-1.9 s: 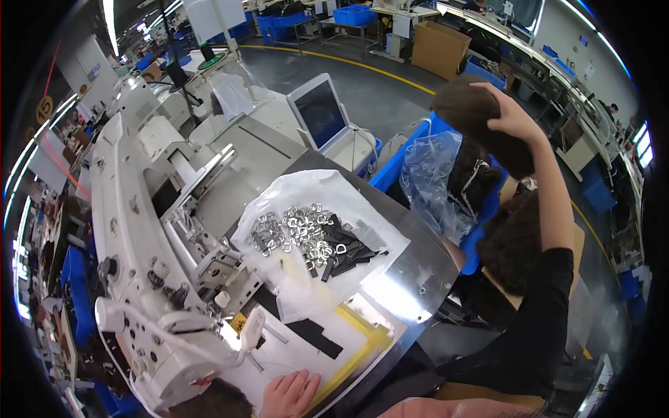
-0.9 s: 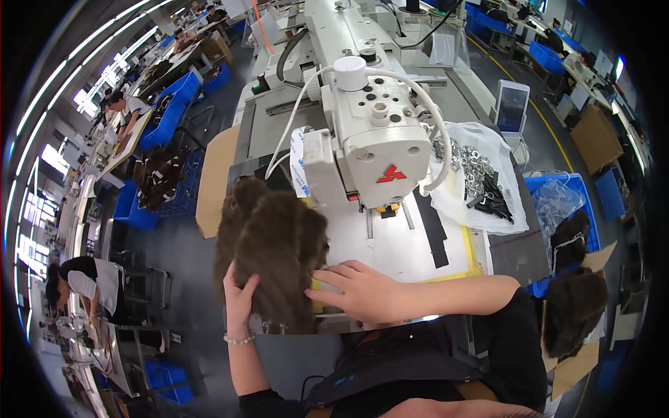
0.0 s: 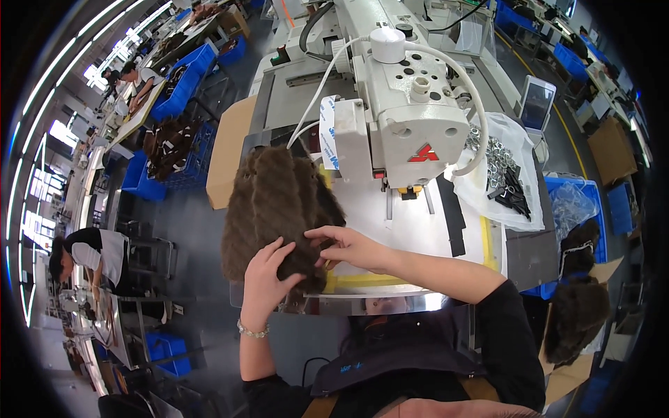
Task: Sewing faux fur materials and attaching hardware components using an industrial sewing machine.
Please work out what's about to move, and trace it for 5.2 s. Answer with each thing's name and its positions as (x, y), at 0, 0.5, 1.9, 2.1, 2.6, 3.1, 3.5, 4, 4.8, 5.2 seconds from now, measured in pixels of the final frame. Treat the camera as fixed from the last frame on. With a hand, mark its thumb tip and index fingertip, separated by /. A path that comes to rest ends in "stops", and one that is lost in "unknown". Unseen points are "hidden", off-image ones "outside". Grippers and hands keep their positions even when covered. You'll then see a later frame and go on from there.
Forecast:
brown faux fur panel: (282, 222) (280, 220) (398, 287) (427, 288) (422, 285) (421, 285) (421, 284) (419, 263) (413, 257) (414, 258)
left hand: (303, 279)/(292, 243) (298, 277)/(300, 244) (431, 330)/(439, 326) (411, 295)/(427, 286) (398, 262)/(414, 244) (408, 264)/(410, 252) (406, 266)/(412, 250) (401, 231)/(406, 215) (398, 219)/(403, 208) (397, 220)/(402, 209)
right hand: (322, 257)/(305, 236) (325, 260)/(307, 245) (409, 268)/(397, 258) (435, 270)/(432, 258) (437, 267)/(433, 251) (429, 264)/(427, 254) (429, 265)/(428, 257) (424, 232)/(422, 222) (423, 223)/(423, 217) (423, 220)/(423, 217)

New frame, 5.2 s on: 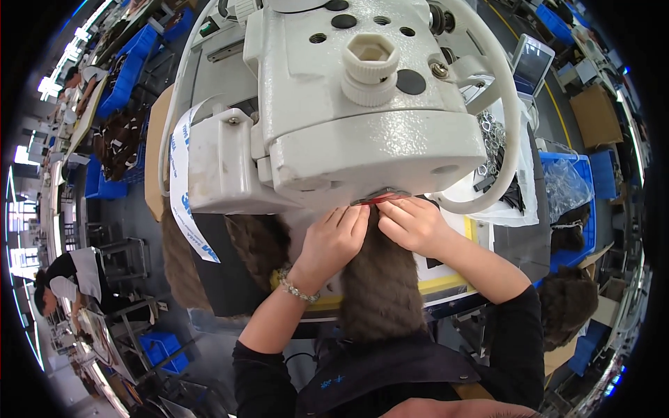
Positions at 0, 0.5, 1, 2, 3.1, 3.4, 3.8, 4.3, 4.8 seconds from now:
left hand: (357, 222)/(363, 208) (355, 221)/(361, 208) (348, 216)/(354, 202) (346, 222)/(352, 207) (348, 225)/(348, 223) (348, 227)/(349, 222) stops
right hand: (390, 221)/(390, 219) (391, 226)/(391, 220) (398, 213)/(390, 201) (397, 217)/(394, 212) (400, 220)/(395, 213) (399, 218)/(394, 213) (397, 214)/(388, 209) stops

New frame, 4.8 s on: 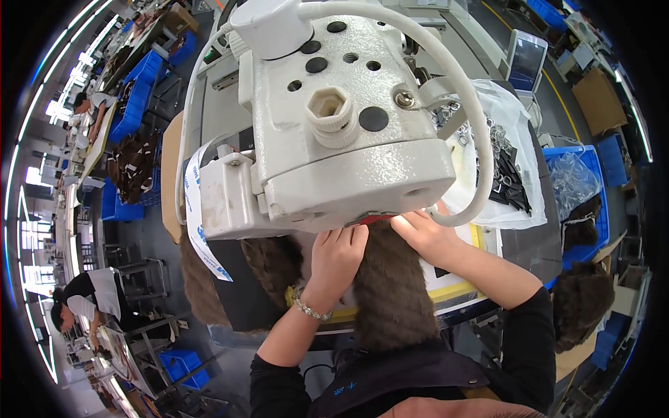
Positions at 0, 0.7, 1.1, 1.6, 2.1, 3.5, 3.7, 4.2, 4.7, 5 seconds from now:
left hand: (354, 240)/(356, 232) (355, 241)/(357, 233) (353, 243)/(355, 235) (365, 243)/(365, 224) (387, 244)/(400, 222) (380, 252)/(393, 229) (382, 255)/(393, 233) (382, 254)/(392, 234) (380, 252)/(391, 232) (376, 255)/(393, 237)
right hand: (404, 225)/(396, 220) (404, 226)/(391, 217) (400, 226)/(389, 217) (400, 235)/(398, 229) (408, 251)/(404, 240) (414, 267)/(410, 261) (429, 249)/(426, 242) (448, 272)/(449, 258) (488, 197)/(486, 187) (495, 204)/(498, 199)

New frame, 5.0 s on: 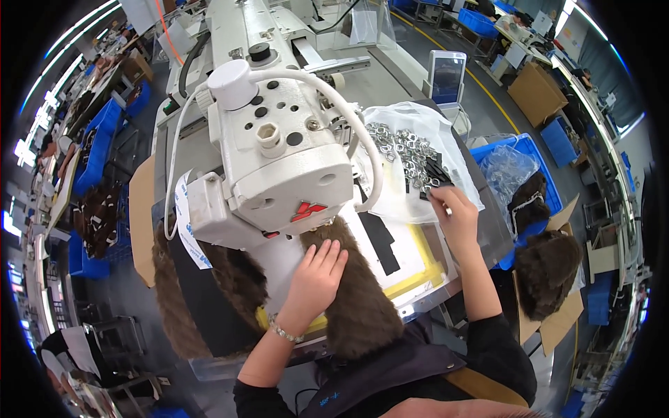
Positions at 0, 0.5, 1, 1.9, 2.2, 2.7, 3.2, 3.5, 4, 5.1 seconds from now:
small black strap tab: (426, 195) (355, 269) (351, 273) (344, 280) (342, 280) (349, 281) (350, 282) (349, 282) (348, 281) (344, 275)
silver metal D-ring: hidden hidden hidden hidden hidden hidden (404, 148) (402, 146) hidden (346, 278)
left hand: (331, 269)/(343, 251) (335, 280)/(331, 262) (340, 288)/(341, 268) (345, 288)/(344, 279) (340, 287)/(339, 278) (347, 293)/(346, 287) (349, 293)/(348, 289) (349, 293)/(348, 290) (347, 294)/(347, 291) (341, 297)/(347, 290)
right hand: (428, 203)/(429, 198) (357, 272)/(343, 258) (333, 260)/(319, 249) (354, 284)/(349, 277) (417, 170)/(417, 165) (415, 148)/(411, 141) (405, 151)/(402, 143) (403, 152)/(401, 145) (394, 193)/(390, 184) (354, 281)/(348, 274)

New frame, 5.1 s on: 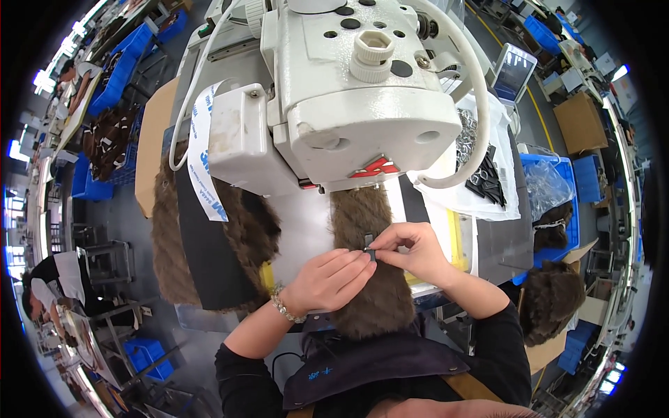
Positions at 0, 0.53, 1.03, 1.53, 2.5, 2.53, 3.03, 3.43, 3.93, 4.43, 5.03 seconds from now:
silver metal D-ring: (369, 251) (364, 252) (360, 251) (364, 197) (365, 191) (365, 192) (362, 190) hidden hidden hidden (360, 193)
left hand: (361, 271)/(370, 265) (359, 271)/(367, 266) (358, 272)/(367, 267) (353, 251)/(359, 228) (363, 221)/(355, 186) (364, 221)/(355, 186) (359, 219)/(351, 185) (361, 223)/(353, 186) (360, 220)/(351, 188) (353, 220)/(352, 186) (354, 222)/(350, 187)
right hand: (377, 256)/(373, 247) (375, 259)/(374, 254) (373, 261)/(369, 255) (368, 202)/(369, 195) (375, 198)/(374, 193) (375, 199)/(373, 192) (368, 195)/(365, 187) (367, 203)/(366, 196) (368, 204)/(364, 191) (369, 212)/(363, 205) (367, 194)/(365, 185)

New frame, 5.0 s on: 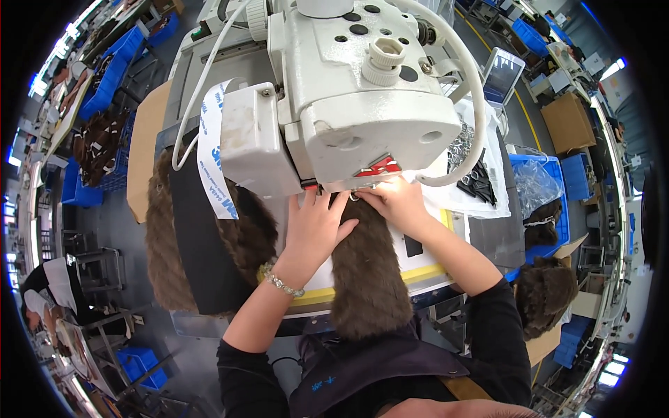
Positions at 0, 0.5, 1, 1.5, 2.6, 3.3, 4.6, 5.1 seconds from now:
brown faux fur panel: (369, 264) (368, 265) (368, 264) (368, 268) (366, 267) (364, 265) (364, 261) (364, 287)
small black strap tab: hidden hidden hidden hidden hidden hidden (350, 190) (354, 243)
silver metal D-ring: (354, 195) (355, 196) hidden hidden hidden hidden (352, 198) (355, 251)
left hand: (348, 223)/(345, 189) (348, 225)/(344, 191) (355, 224)/(348, 189) (347, 226)/(344, 198) (344, 224)/(344, 189) (340, 212)/(332, 180) (351, 268)/(336, 238) (362, 304)/(348, 259)
right hand: (362, 196)/(360, 187) (359, 192)/(359, 182) (358, 192)/(357, 180) (367, 227)/(359, 194) (362, 224)/(358, 191) (357, 218)/(355, 185) (375, 282)/(371, 240) (376, 288)/(381, 233)

